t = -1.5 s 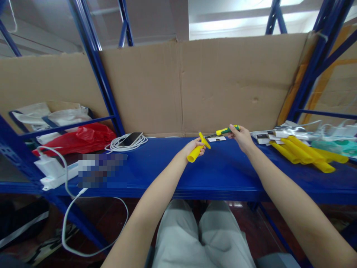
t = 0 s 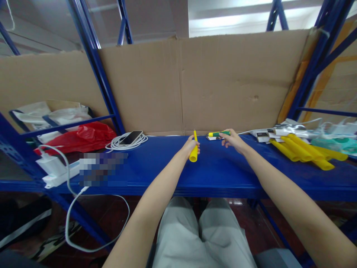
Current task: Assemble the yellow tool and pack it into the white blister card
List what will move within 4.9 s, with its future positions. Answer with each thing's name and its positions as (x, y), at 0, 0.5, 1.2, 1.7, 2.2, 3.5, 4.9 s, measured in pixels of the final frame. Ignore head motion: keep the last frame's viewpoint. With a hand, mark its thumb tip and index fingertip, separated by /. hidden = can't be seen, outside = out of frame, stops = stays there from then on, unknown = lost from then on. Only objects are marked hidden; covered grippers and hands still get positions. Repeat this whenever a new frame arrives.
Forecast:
right hand: (217, 132)/(223, 133) (217, 132)/(226, 130) (219, 129)/(224, 131) (217, 132)/(223, 131) (218, 133)/(223, 137) (222, 128)/(227, 135) (228, 126)/(220, 131)

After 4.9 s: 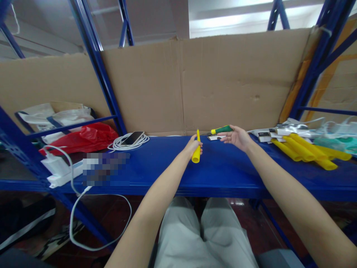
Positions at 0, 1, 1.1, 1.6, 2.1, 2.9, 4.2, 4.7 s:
right hand: (229, 125)/(221, 130) (229, 124)/(227, 125) (228, 123)/(228, 127) (229, 124)/(227, 125) (228, 122)/(230, 129) (228, 123)/(229, 128) (228, 126)/(229, 134) (230, 127)/(229, 135)

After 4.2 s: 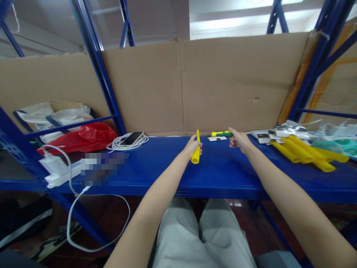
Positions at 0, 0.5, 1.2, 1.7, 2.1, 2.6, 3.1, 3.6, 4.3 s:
green and yellow screwdriver: (219, 134) (219, 135) (229, 135) (243, 138) (243, 140) (243, 142) stops
left hand: (201, 145)/(197, 134) (201, 145)/(197, 134) (198, 143)/(193, 133) (200, 143)/(195, 133) (202, 146)/(195, 136) (202, 146)/(193, 138) (191, 137)/(186, 134) (188, 138)/(188, 134) (189, 138)/(189, 136)
right hand: (228, 127)/(228, 135) (229, 128)/(229, 136) (235, 128)/(235, 131) (239, 140)/(243, 136) unknown

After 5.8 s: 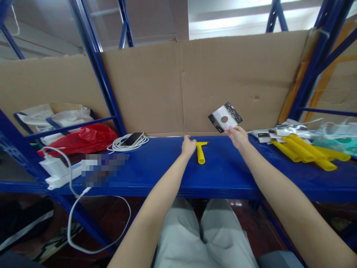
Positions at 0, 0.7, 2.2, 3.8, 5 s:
yellow T-shaped scraper tool: (200, 150) (192, 144) (206, 144) (213, 154) hidden
black and white packaging card: (225, 119) (224, 119) (201, 135) (194, 141) (254, 139)
left hand: (195, 140)/(191, 136) (196, 143)/(194, 142) (196, 136)/(199, 136) (196, 140)/(183, 131) (201, 149)/(204, 146)
right hand: (226, 125)/(233, 128) (226, 124)/(233, 128) (206, 136)/(211, 137) (203, 149)/(197, 149) (253, 146)/(251, 145)

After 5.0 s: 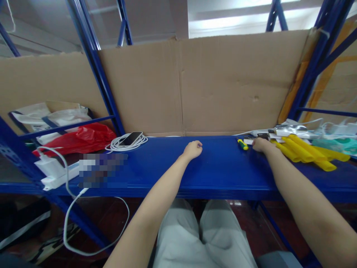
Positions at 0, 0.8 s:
left hand: (200, 149)/(203, 146) (202, 151)/(205, 154)
right hand: (252, 146)/(251, 145) (251, 138)/(247, 138)

